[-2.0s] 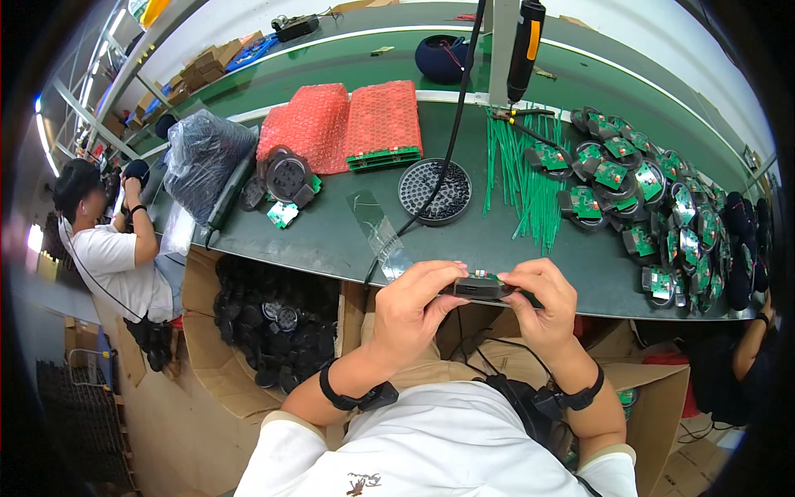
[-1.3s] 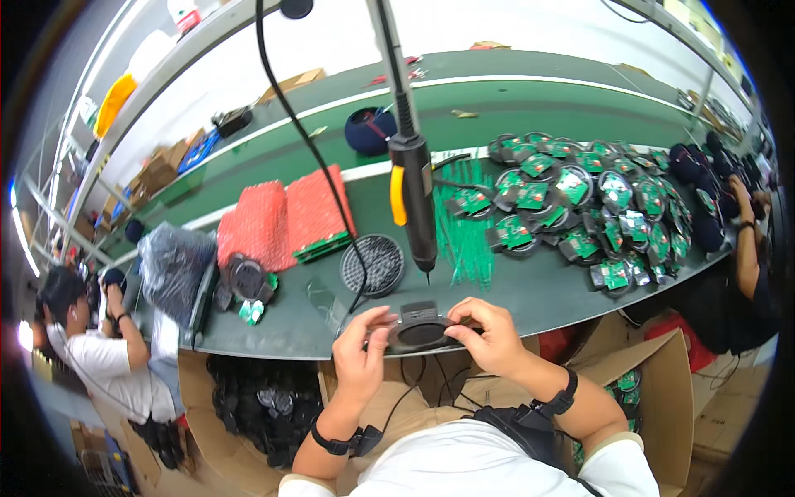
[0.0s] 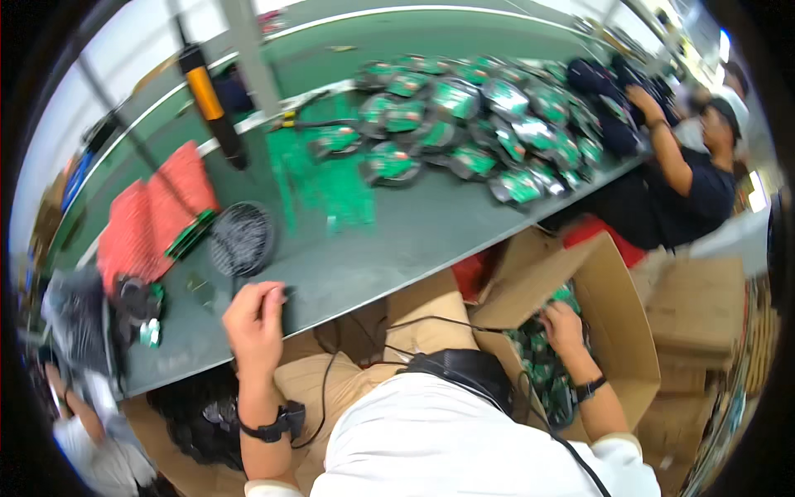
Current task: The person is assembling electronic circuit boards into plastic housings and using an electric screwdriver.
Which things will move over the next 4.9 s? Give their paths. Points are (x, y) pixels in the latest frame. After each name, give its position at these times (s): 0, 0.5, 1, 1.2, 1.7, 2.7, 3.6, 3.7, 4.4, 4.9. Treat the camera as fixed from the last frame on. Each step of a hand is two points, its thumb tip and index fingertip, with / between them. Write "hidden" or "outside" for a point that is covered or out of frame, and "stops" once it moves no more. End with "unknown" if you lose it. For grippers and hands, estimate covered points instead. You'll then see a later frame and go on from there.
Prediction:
black round plastic housing: (134, 298) (134, 298) (140, 294) (147, 288) (150, 294) (323, 277) (287, 291) stops
green circuit board: hidden hidden hidden hidden hidden (159, 295) (351, 317) (352, 317) (355, 318) (346, 280)
green circuit board: (150, 332) (150, 332) (150, 332) (150, 332) (153, 330) (157, 326) (310, 344) (310, 344) (307, 348) (170, 333)
left hand: (275, 290)/(278, 289) (296, 282)/(292, 278) (147, 302)/(125, 299) (144, 298)/(128, 298) (152, 303)/(141, 294) (159, 321)/(144, 321) (332, 338)/(313, 331) (332, 336)/(312, 330) (333, 341)/(311, 328) (180, 321)/(169, 319)
right hand: (546, 321)/(547, 317) (564, 307)/(565, 307) (375, 309)/(380, 305) (346, 300)/(352, 297) (346, 299)/(352, 298) (356, 255)/(350, 235) (338, 326)/(346, 313) (338, 325)/(346, 312) (343, 330)/(349, 316) (343, 279)/(335, 267)

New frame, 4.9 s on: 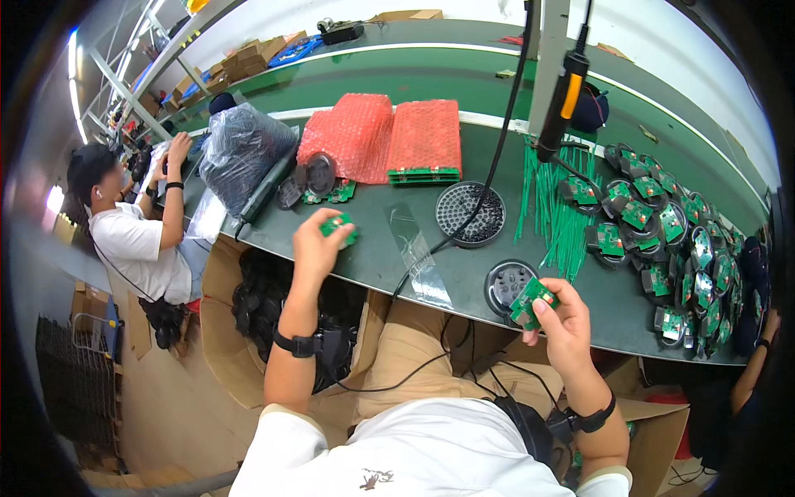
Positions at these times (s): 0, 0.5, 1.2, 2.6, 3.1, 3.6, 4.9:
green circuit board: (532, 304) (527, 296) (508, 309) (508, 298) (538, 271) (517, 291) hidden
green circuit board: (338, 230) (321, 226) stops
left hand: (353, 228)/(342, 219) (484, 307)/(490, 276) (501, 306)/(505, 281) (496, 300)/(502, 276) (508, 337)/(499, 252) (498, 328)/(507, 253) (506, 299)/(513, 271)
right hand: (533, 303)/(530, 289) (524, 307)/(532, 280) (527, 312)/(529, 285) (518, 323)/(521, 306) (541, 299)/(548, 270) (531, 311)/(530, 288) (523, 301)/(526, 280)

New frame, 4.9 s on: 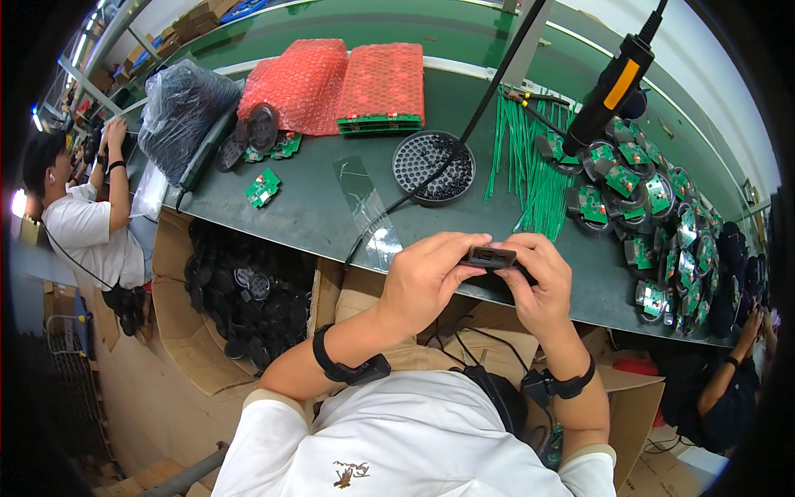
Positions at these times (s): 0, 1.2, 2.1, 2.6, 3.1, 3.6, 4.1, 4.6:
left hand: (476, 266)/(485, 235) (473, 272)/(479, 246) (475, 279)/(483, 254) (473, 279)/(480, 254) (452, 276)/(476, 253) (469, 314)/(473, 269) (471, 311)/(473, 267) (495, 301)/(489, 260)
right hand: (496, 268)/(500, 245) (496, 273)/(495, 249) (497, 275)/(493, 252) (498, 274)/(499, 254) (498, 274)/(496, 252) (499, 261)/(507, 246) (500, 260)/(511, 252) (507, 252)/(514, 236)

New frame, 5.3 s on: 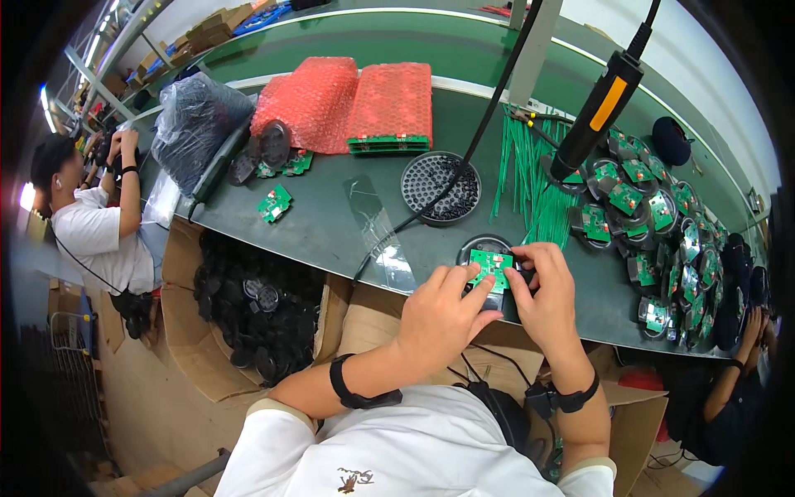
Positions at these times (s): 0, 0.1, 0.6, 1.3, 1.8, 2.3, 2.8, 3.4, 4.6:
black and orange electric screwdriver: (596, 116) (596, 116) (596, 116) (585, 95) (630, 214) (609, 208) (600, 207) (588, 190) (559, 169)
left hand: (491, 315)/(489, 278) (488, 309)/(487, 274) (437, 186)/(441, 183) (445, 196)/(446, 192) (415, 210)/(417, 199) (476, 278)/(481, 267) (479, 280)/(482, 265) (488, 312)/(482, 273) (486, 313)/(481, 280)
right hand: (513, 272)/(519, 255) (516, 269)/(521, 254) (521, 267)/(524, 258) (561, 120)/(572, 101) (612, 245)/(582, 187) (553, 203)/(555, 177) (544, 187)/(549, 167) (526, 172)/(534, 158) (488, 168)/(496, 181)

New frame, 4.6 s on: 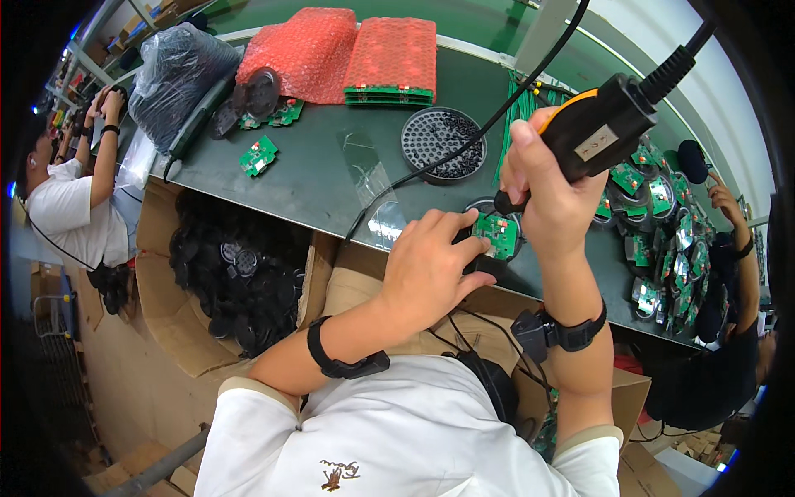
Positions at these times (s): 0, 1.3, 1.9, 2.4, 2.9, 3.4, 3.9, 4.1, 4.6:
black round plastic housing: (493, 232) (523, 281) (586, 309) (555, 464) hidden hidden hidden hidden hidden
green circuit board: (496, 235) (538, 275) hidden hidden hidden hidden hidden hidden hidden
black and orange electric screwdriver: (581, 137) (615, 98) stops
left hand: (485, 281)/(483, 245) (519, 285)/(516, 255) (480, 279)/(495, 258) (422, 224)/(427, 223) (435, 241)/(441, 237) (445, 250)/(449, 245) (462, 258)/(462, 251) (464, 257)/(465, 251) (354, 271)/(359, 264)
right hand: (514, 123)/(520, 138) (549, 291)/(551, 277) (608, 328)/(608, 325) (562, 460)/(560, 466) (472, 461)/(478, 460) (547, 431)/(547, 432) (524, 451)/(516, 437) (527, 446)/(521, 438) (535, 426)/(533, 418)

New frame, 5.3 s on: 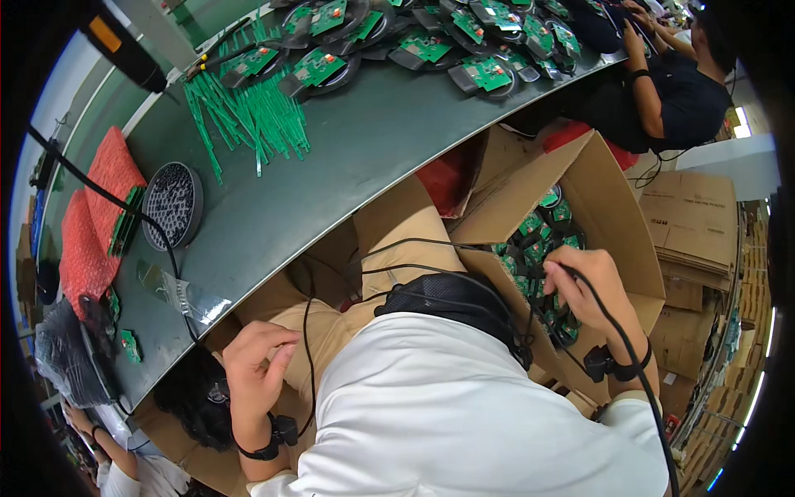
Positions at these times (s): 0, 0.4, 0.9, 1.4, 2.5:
left hand: (291, 346)/(292, 336) (317, 349)/(320, 340) (344, 336)/(350, 328) (496, 342)/(491, 355) (441, 347)/(458, 338)
right hand: (552, 268)/(550, 269) (570, 217)/(548, 225) (490, 294)/(482, 282) (506, 342)/(496, 329) (445, 401)/(444, 383)

